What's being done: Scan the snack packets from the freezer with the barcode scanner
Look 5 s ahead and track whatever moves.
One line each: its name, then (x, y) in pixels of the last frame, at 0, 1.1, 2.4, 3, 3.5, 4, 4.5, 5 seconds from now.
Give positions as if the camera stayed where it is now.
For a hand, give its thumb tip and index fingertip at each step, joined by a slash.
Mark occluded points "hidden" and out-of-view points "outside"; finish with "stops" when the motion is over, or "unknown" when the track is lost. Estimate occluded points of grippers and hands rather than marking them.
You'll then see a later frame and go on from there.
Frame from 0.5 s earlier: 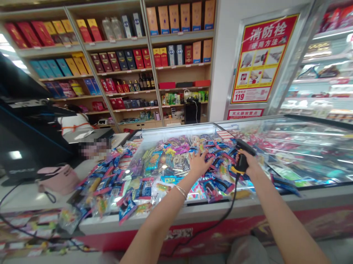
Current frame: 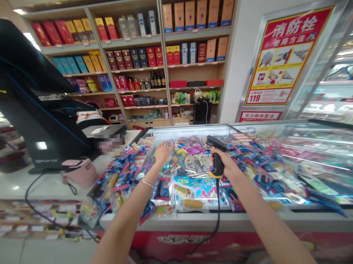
black and yellow barcode scanner: (218, 155) (193, 161) (188, 166) (236, 145) (287, 170) (281, 164) (293, 163) (216, 158)
small blue and pink snack packet: hidden (172, 146) (158, 151) (173, 133) (230, 155) hidden hidden hidden
left hand: (173, 146)/(170, 143) (174, 148)/(173, 145) (159, 148)/(154, 146) (178, 135)/(175, 127) (239, 162)/(236, 153) (238, 164)/(237, 154) (225, 148)/(225, 138) (152, 145)/(151, 138)
right hand: (210, 150)/(213, 151) (188, 157)/(189, 158) (180, 163)/(182, 164) (228, 140)/(230, 142) (279, 162)/(282, 164) (273, 158)/(277, 160) (283, 157)/(288, 156) (204, 154)/(207, 155)

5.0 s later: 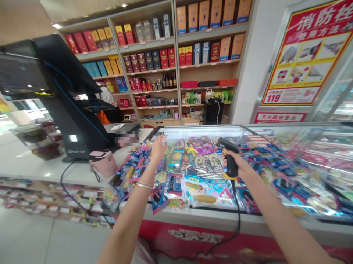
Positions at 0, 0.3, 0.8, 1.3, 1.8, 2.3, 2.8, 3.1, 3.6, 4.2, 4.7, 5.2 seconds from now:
black and yellow barcode scanner: (230, 157) (208, 166) (208, 166) (208, 166) (208, 165) (207, 165) (222, 156) (274, 157) (317, 179) (312, 174) (215, 153) (196, 163)
small blue and pink snack packet: hidden hidden (165, 148) (180, 152) (182, 153) (181, 153) (180, 143) (217, 143) (250, 152) hidden hidden hidden
left hand: (166, 142)/(165, 135) (154, 144)/(145, 139) (168, 154)/(171, 147) (182, 159)/(183, 147) (182, 159)/(186, 148) (180, 159)/(187, 149) (184, 150)/(185, 138) (219, 151)/(221, 139) (255, 157)/(253, 151) (233, 145)/(233, 131) (154, 140)/(153, 135) (152, 154)/(146, 155)
right hand: (217, 153)/(220, 154) (201, 162)/(203, 164) (201, 162)/(203, 164) (201, 162)/(204, 165) (200, 164)/(204, 168) (200, 164)/(204, 169) (215, 150)/(217, 152) (267, 150)/(268, 153) (310, 171)/(312, 174) (300, 166)/(303, 167) (209, 150)/(211, 151) (189, 160)/(190, 162)

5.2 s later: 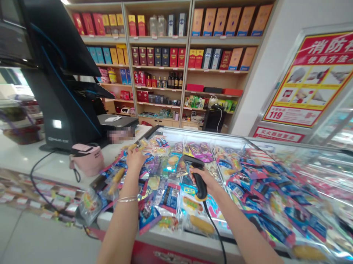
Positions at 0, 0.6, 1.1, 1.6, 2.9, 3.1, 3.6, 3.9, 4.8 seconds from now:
black and yellow barcode scanner: (197, 175) (200, 178) (200, 177) (200, 177) (334, 215) (331, 217) (330, 213) (343, 198) (197, 179)
small blue snack packet: hidden (162, 148) (165, 148) (165, 148) (237, 161) hidden hidden hidden hidden
left hand: (148, 156)/(141, 156) (160, 156)/(161, 148) (165, 158)/(170, 148) (165, 158)/(169, 147) (240, 164)/(236, 158) (239, 164)/(240, 162) (239, 163)/(239, 160) (198, 145)/(198, 140) (159, 154)/(158, 145)
right hand: (190, 170)/(191, 173) (192, 173)/(195, 177) (192, 172)/(194, 176) (193, 172)/(195, 175) (323, 202)/(324, 207) (321, 202)/(322, 208) (319, 203)/(324, 205) (323, 185)/(328, 186) (190, 174)/(191, 176)

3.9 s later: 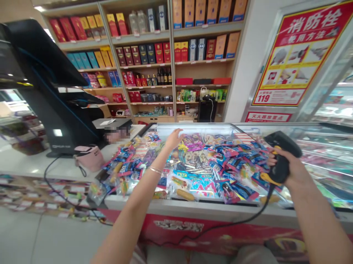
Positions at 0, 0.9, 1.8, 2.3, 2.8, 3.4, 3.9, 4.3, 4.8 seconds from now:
black and yellow barcode scanner: (281, 157) (182, 162) (185, 160) (182, 160) (182, 160) (207, 150) (288, 169) (290, 174) (278, 159)
small clear snack packet: hidden (147, 143) (159, 146) (161, 146) (163, 147) (165, 139) (224, 138) (224, 146) hidden
left hand: (182, 135)/(182, 131) (152, 148)/(151, 140) (162, 148)/(161, 141) (165, 147)/(165, 143) (166, 148)/(167, 144) (168, 139)/(170, 135) (227, 139)/(227, 135) (234, 147)/(230, 145) (187, 130)/(189, 130)
right hand: (271, 151)/(273, 151) (177, 159)/(177, 161) (180, 156)/(181, 158) (177, 158)/(179, 163) (177, 158)/(180, 163) (200, 144)/(202, 146) (279, 160)/(280, 163) (283, 167)/(287, 170) (269, 154)/(271, 154)

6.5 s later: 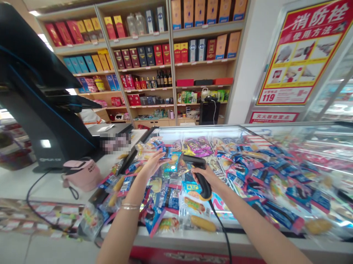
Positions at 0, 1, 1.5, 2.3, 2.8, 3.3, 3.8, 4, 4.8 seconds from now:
black and yellow barcode scanner: (199, 174) (199, 173) (261, 159) (328, 192) (331, 182) (214, 160) (202, 173) (201, 175) (199, 178)
blue and pink snack packet: (161, 157) (168, 155) (201, 145) (246, 154) hidden hidden hidden hidden hidden
clear packet with yellow snack: hidden hidden hidden hidden hidden hidden (149, 151) (156, 150) (165, 153)
left hand: (165, 153)/(165, 150) (177, 162)/(172, 155) (207, 152)/(199, 142) (254, 154)/(250, 147) (208, 137)/(207, 133) (148, 152)/(148, 146) (155, 156)/(156, 154) (159, 152)/(159, 150) (168, 154)/(167, 153)
right hand: (191, 170)/(194, 173) (192, 169)/(194, 172) (252, 152)/(252, 154) (313, 180)/(317, 184) (315, 171)/(317, 171) (206, 157)/(208, 158) (194, 170)/(196, 172) (192, 171)/(195, 173) (189, 174)/(194, 179)

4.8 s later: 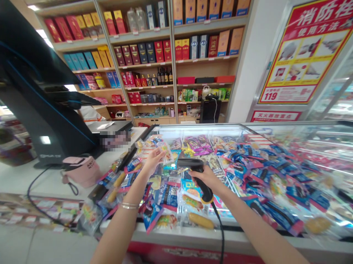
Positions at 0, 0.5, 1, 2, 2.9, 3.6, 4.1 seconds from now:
left hand: (167, 152)/(166, 150) (167, 153)/(168, 149) (168, 154)/(168, 151) (166, 150)/(166, 148) (165, 149)/(160, 140) (170, 152)/(162, 142) (172, 154)/(166, 142)

